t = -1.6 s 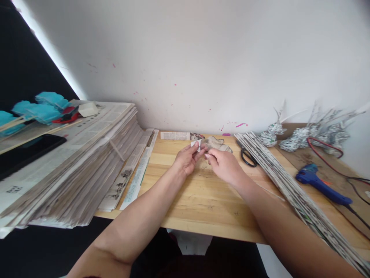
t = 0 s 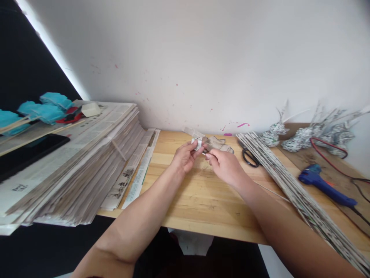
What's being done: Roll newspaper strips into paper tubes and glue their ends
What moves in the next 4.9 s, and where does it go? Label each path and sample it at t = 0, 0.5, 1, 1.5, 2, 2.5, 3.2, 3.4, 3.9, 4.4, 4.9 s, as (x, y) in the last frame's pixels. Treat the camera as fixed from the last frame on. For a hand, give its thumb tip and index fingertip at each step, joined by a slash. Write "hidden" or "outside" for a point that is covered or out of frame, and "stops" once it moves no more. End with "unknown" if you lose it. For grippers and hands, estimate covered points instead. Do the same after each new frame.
newspaper strip: (197, 141) (197, 141) (196, 140) (196, 140) (196, 138) (196, 139) (193, 137) stops
left hand: (197, 141)/(199, 141) (198, 141)/(200, 140) (196, 140)/(199, 139) (195, 139)/(197, 138) (196, 138)/(198, 136) (195, 137)/(198, 136) (192, 135)/(196, 135) (192, 135)/(195, 135) stops

